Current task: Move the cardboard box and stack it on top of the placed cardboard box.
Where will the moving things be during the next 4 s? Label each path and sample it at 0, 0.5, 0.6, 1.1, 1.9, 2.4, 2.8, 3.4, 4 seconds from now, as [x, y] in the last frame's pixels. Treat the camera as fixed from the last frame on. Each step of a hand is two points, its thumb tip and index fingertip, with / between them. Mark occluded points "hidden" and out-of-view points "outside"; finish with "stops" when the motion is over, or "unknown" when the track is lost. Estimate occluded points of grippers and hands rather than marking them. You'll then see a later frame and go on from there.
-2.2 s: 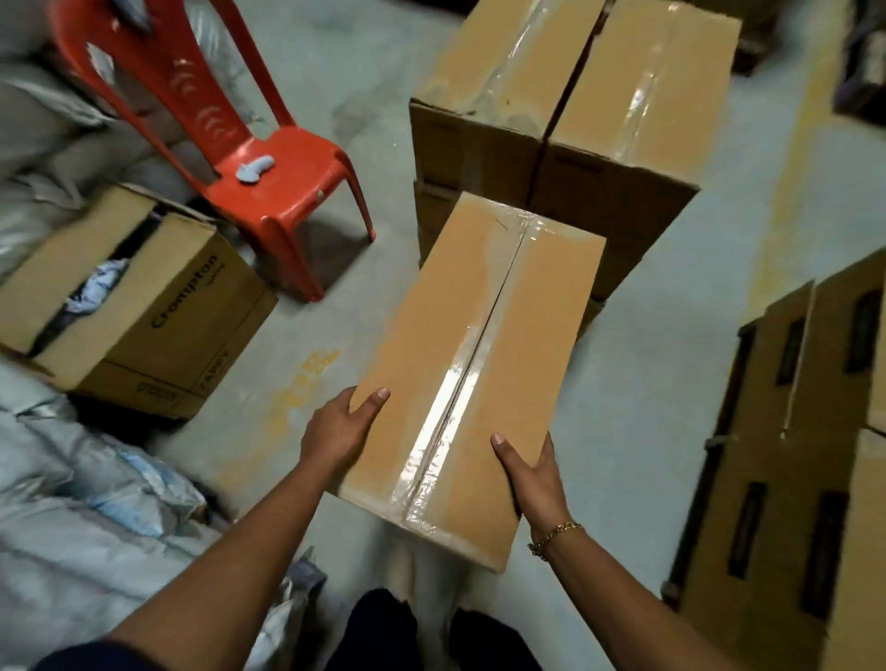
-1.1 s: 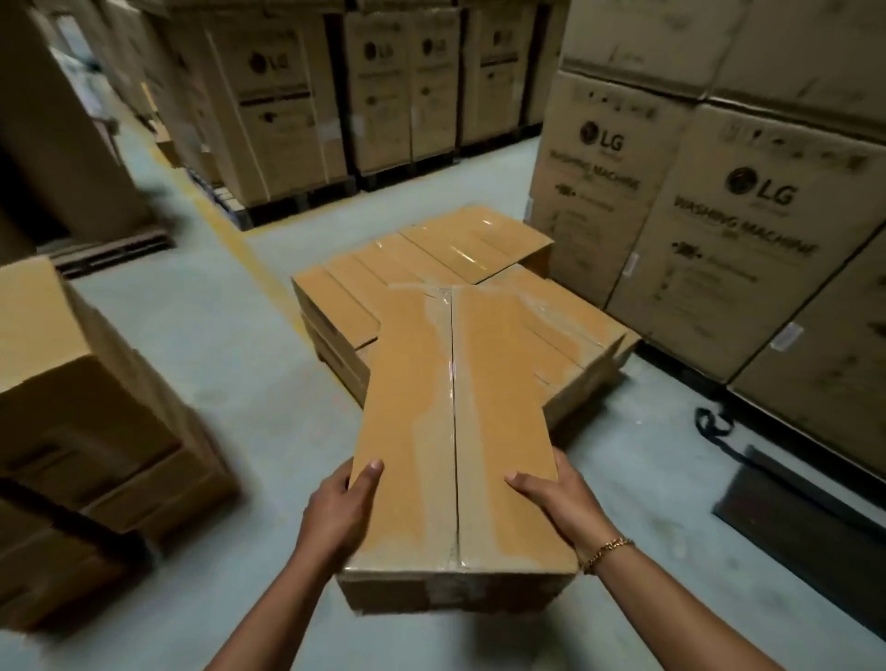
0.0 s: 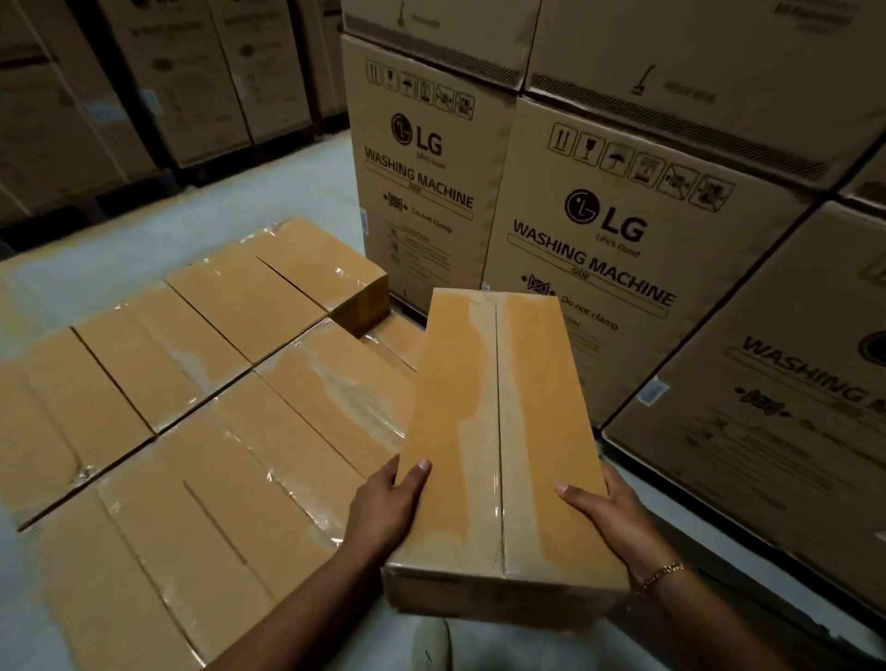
taped brown cardboard box: [498, 429] [525, 322] [525, 310] [518, 308] [472, 360] [476, 368] [485, 370] [478, 365] [463, 355]
left hand: [429, 451]/[405, 454] [491, 354]/[468, 367] [502, 348]/[481, 358] [522, 345]/[503, 355] [481, 401]/[467, 407] [471, 412]/[467, 414] [497, 414]/[452, 408] [503, 420]/[454, 406] [483, 407]/[448, 408]
right hand: [557, 486]/[570, 463] [577, 343]/[577, 331] [579, 329]/[576, 315] [566, 316]/[556, 307] [511, 363]/[503, 351] [505, 366]/[499, 357] [540, 392]/[514, 353] [530, 394]/[507, 348] [510, 381]/[492, 340]

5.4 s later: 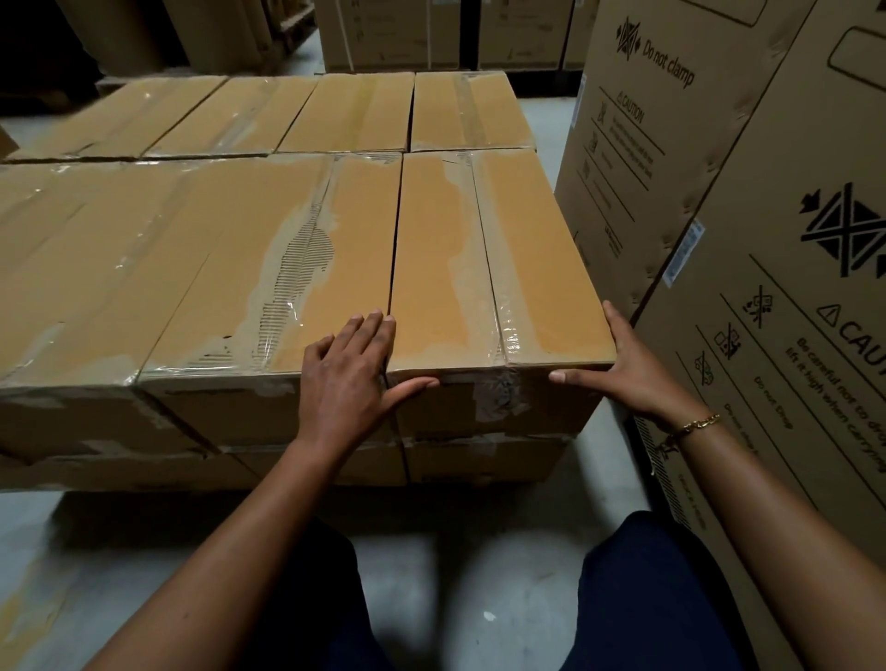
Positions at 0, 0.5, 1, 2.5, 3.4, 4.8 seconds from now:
taped brown cardboard box: [487, 252] [476, 252] [481, 252] [487, 254] [489, 250] [496, 281]
left hand: [432, 376]/[384, 321] [431, 375]/[384, 319] [430, 374]/[384, 321] [438, 371]/[391, 303] [436, 372]/[390, 314] unknown
right hand: [552, 378]/[601, 301] [602, 394]/[581, 391] [592, 386]/[563, 386] [552, 324]/[598, 289] [556, 322]/[602, 289] outside

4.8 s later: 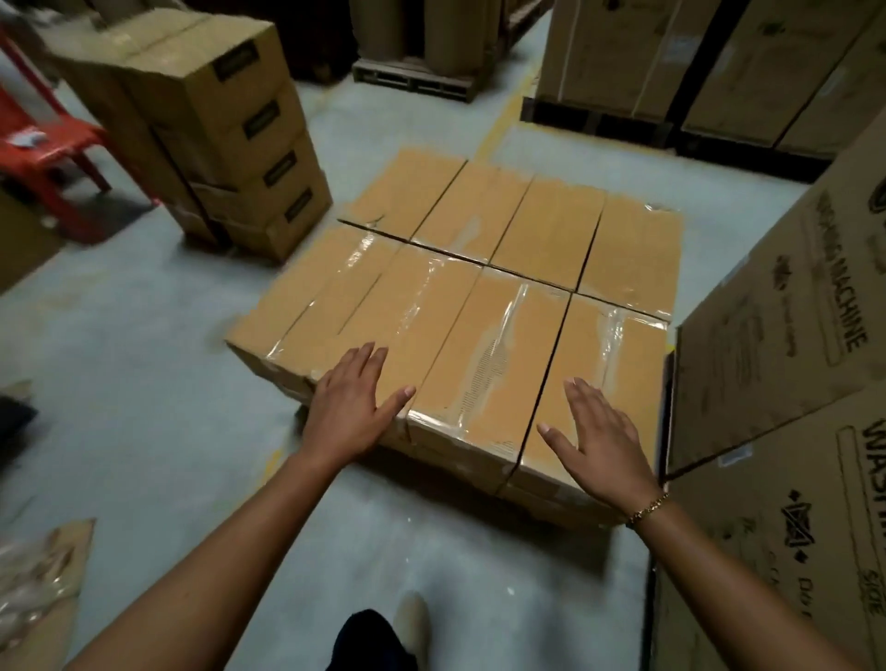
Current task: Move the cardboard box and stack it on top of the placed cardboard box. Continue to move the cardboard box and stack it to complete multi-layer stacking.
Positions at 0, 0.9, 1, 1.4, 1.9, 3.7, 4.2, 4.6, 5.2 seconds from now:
left hand: [409, 383]/[382, 345] outside outside [11, 164]/[10, 158] [96, 176]/[111, 174] unknown
right hand: [544, 420]/[567, 377] [148, 210]/[194, 187] [140, 193]/[182, 173] [132, 159]/[168, 151] [178, 204]/[218, 202] unknown

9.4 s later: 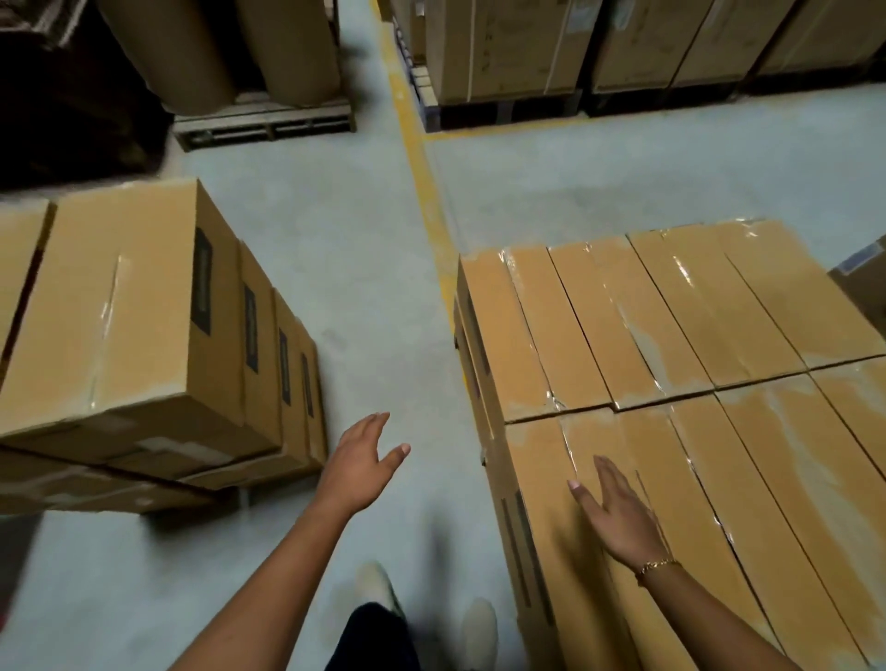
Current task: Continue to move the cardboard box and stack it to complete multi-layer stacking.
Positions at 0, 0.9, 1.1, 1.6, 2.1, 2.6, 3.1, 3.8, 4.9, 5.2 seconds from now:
left hand: [404, 443]/[384, 412] [407, 230]/[403, 238] [425, 214]/[421, 228] [469, 230]/[464, 242] [478, 275]/[470, 291] [480, 280]/[468, 292] [544, 238]/[536, 249] [584, 264]/[577, 281] [580, 275]/[577, 286] [581, 273]/[577, 284]
right hand: [574, 479]/[596, 454] [507, 286]/[537, 315] [511, 264]/[537, 288] [527, 234]/[551, 254] [539, 246]/[565, 252] [540, 250]/[565, 254] [584, 246]/[608, 260] [586, 247]/[612, 254] stops

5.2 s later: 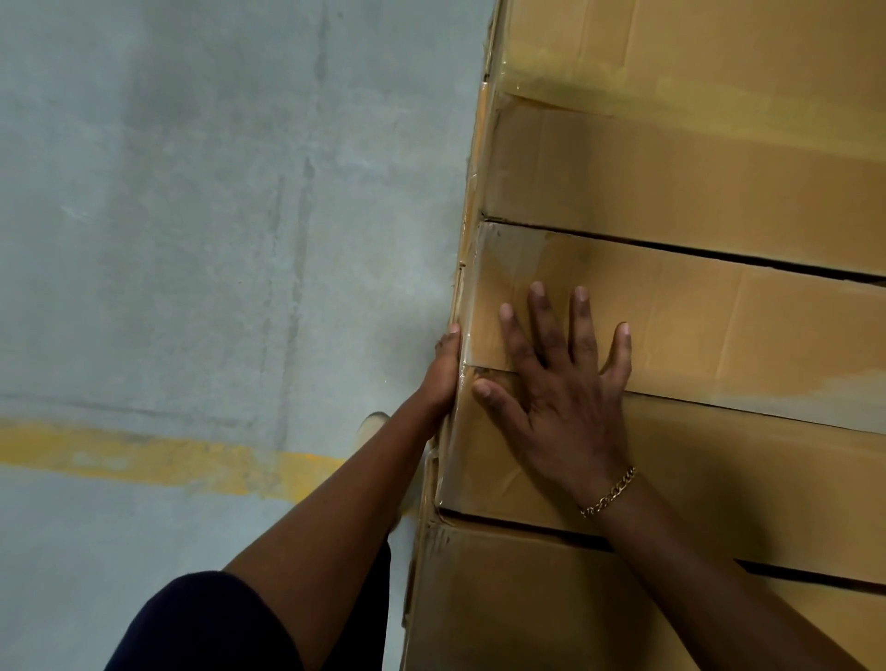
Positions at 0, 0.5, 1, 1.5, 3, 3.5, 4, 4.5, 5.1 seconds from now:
left hand: [466, 329]/[473, 333] [466, 337]/[484, 341] [460, 336]/[484, 341] [453, 317]/[500, 338] unknown
right hand: [481, 381]/[509, 306] [480, 377]/[501, 308] [472, 374]/[492, 309] [488, 392]/[512, 330] unknown

